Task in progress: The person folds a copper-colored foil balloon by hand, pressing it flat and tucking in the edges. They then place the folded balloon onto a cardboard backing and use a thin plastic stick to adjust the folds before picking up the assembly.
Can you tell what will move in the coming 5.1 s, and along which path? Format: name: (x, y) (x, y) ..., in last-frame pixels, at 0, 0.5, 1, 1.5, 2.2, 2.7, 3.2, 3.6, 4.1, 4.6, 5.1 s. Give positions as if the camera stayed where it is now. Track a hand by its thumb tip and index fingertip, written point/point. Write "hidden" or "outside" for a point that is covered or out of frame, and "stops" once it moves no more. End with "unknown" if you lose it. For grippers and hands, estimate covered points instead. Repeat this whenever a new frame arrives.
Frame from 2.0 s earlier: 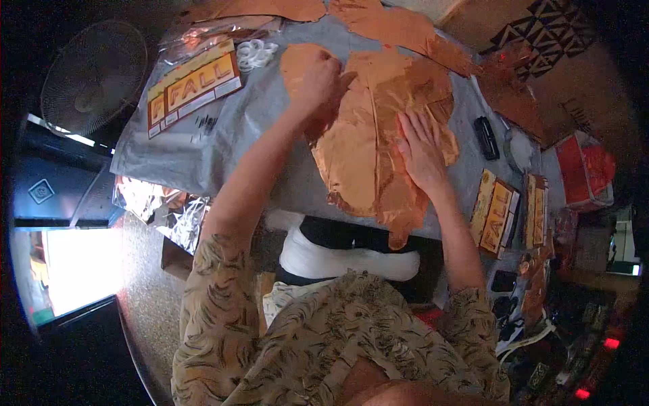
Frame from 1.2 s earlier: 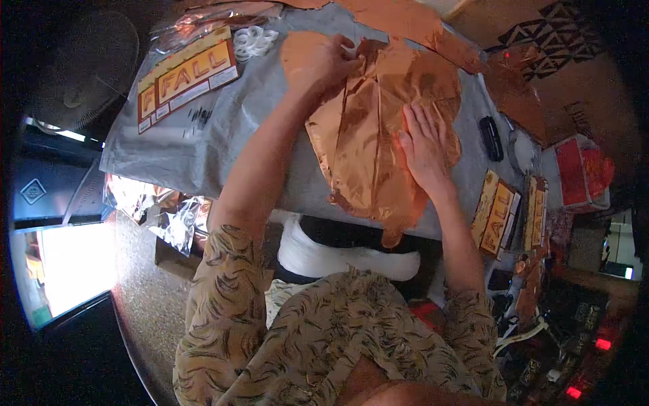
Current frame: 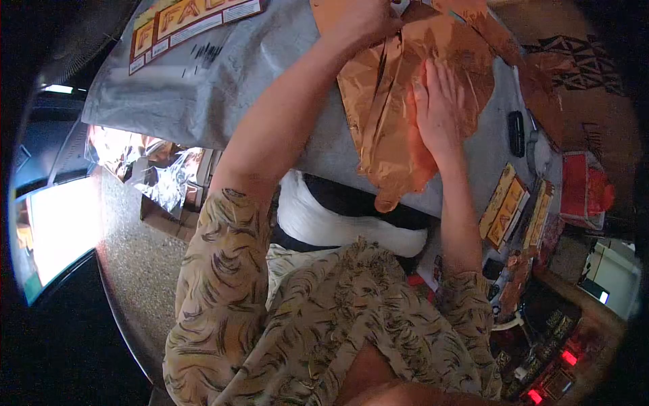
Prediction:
copper foil balloon: (404, 91) (402, 86) (402, 85) (403, 84) (411, 86) (413, 86) (410, 86) (413, 86) (422, 89) (435, 95) (428, 93)
left hand: (391, 13)/outside (395, 7)/outside (400, 11)/outside (399, 17)/outside (404, 15)/outside (355, 48)/(340, 35) (345, 44)/(322, 30) (366, 43)/(336, 14) (380, 19)/(346, 7) (407, 51)/(409, 47) (392, 57)/(410, 36)
right hand: (416, 84)/(430, 59) (412, 79)/(427, 54) (410, 81)/(427, 57) (403, 82)/(421, 57) (403, 85)/(422, 61) stops

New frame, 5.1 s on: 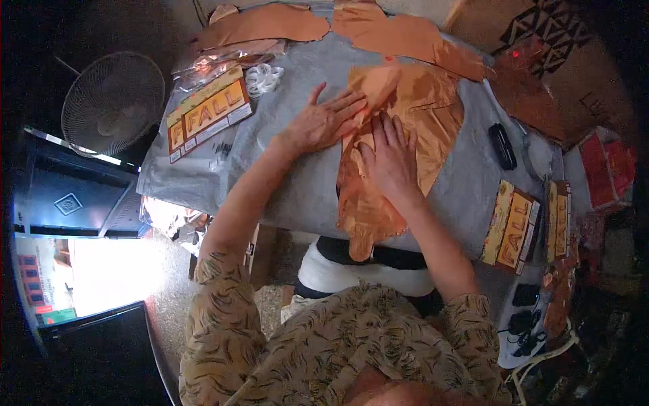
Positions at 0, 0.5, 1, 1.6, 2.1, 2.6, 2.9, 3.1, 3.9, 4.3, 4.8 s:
left hand: (352, 124)/(363, 100) (352, 126)/(364, 106) (358, 142)/(368, 108) (360, 160)/(365, 110) (361, 162)/(369, 107) (359, 178)/(373, 130) (356, 223)/(368, 172) (360, 184)/(369, 140) (388, 126)/(381, 90) (390, 129)/(381, 89) unknown
right hand: (363, 146)/(378, 118) (359, 176)/(356, 154) (363, 219)/(345, 206) (359, 230)/(334, 220) (380, 124)/(378, 99) (381, 125)/(385, 100) (380, 125)/(385, 99) (382, 125)/(385, 101) (404, 131)/(410, 104) (443, 125)/(455, 111) (448, 126)/(458, 114)

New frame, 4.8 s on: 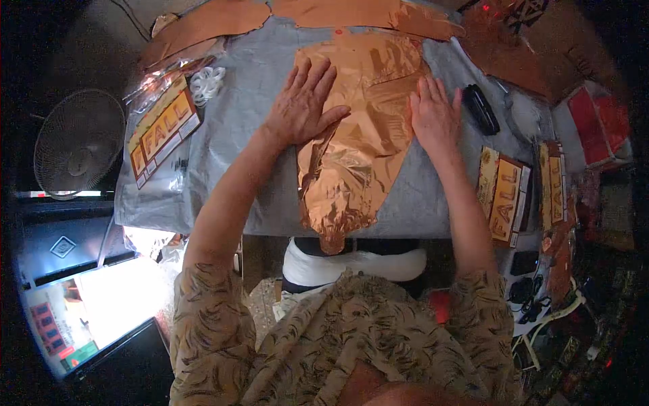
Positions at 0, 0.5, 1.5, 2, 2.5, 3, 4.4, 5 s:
right hand: (414, 95)/(424, 80) (414, 98)/(422, 78) (402, 102)/(402, 94) (393, 44)/(405, 44) (355, 30)/(365, 28) (392, 75)/(377, 49) (387, 101)/(368, 69) (361, 99)/(359, 71)

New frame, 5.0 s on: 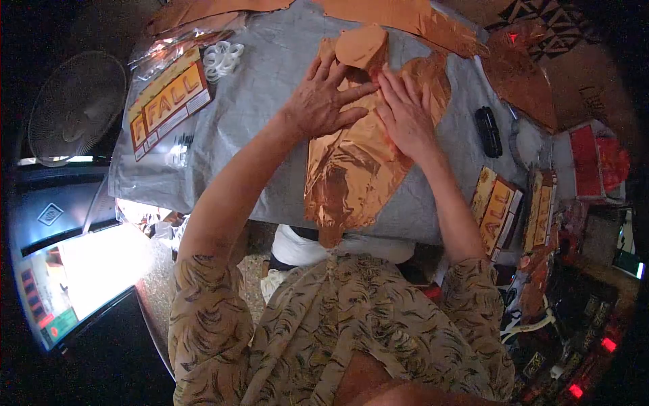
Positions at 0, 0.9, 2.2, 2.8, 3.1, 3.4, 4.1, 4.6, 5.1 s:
left hand: (364, 111)/(378, 85) (365, 113)/(366, 81) (361, 98)/(373, 68) (361, 98)/(370, 75) stops
right hand: (379, 103)/(383, 74) (374, 102)/(377, 74) (376, 100)/(377, 74) (387, 70)/(379, 50) (381, 82)/(379, 51) (380, 86)/(378, 48) (322, 69)/(323, 18) (382, 92)/(381, 80) (312, 238)/(301, 205)

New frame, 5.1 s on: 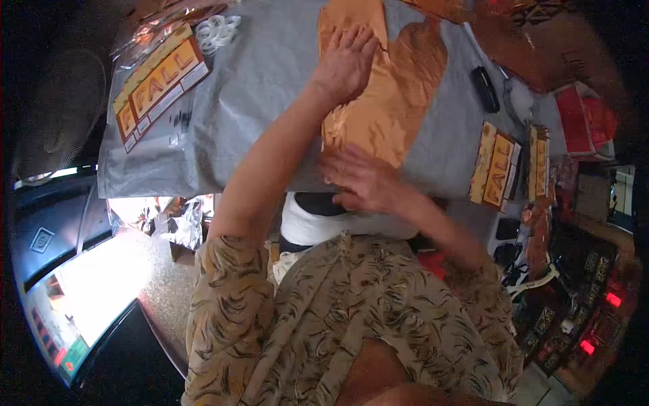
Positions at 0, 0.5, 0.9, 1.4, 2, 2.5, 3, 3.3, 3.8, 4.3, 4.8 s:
copper foil balloon: (371, 95) (375, 98) (374, 97) (368, 92) (362, 90) (360, 92) (358, 93) (357, 93) (356, 89) (355, 90) (358, 99)
left hand: (367, 57)/(374, 39) (370, 61)/(386, 45) (368, 61)/(385, 45) (370, 58)/(385, 44) (372, 65)/(376, 47) (363, 64)/(369, 46) (362, 68)/(367, 50) (365, 58)/(369, 41) (384, 29)/(385, 15) (389, 40)/(381, 18) (397, 41)/(383, 18)
right hand: (334, 201)/(320, 168) (435, 71)/(451, 74) (428, 65)/(442, 75) (407, 40)/(412, 38) (414, 57)/(419, 35) (386, 68)/(394, 46) (378, 73)/(390, 46) (376, 72)/(391, 46) (373, 68)/(389, 45) (349, 87)/(357, 51) (332, 194)/(320, 152)

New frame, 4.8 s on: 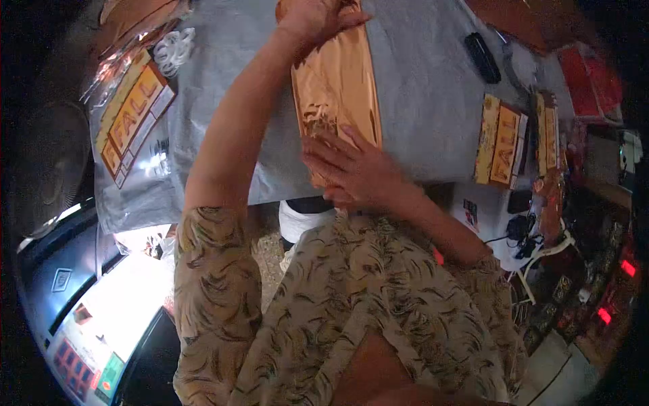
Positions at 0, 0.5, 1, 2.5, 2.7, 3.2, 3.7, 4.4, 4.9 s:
copper foil balloon: (336, 91) (337, 89) (336, 95) (326, 51) (330, 78) (331, 79) (331, 73) stops
left hand: (371, 17)/outside (368, 16)/outside (367, 18)/outside (566, 288)/(613, 253) outside outside (288, 6)/(268, 12) outside outside
right hand: (324, 197)/(304, 156) (414, 135)/(405, 100) (324, 79)/(346, 43) (313, 90)/(317, 54) (313, 90)/(316, 50) (314, 90)/(317, 51) (313, 89)/(322, 46) (326, 81)/(342, 38) (329, 83)/(336, 39)

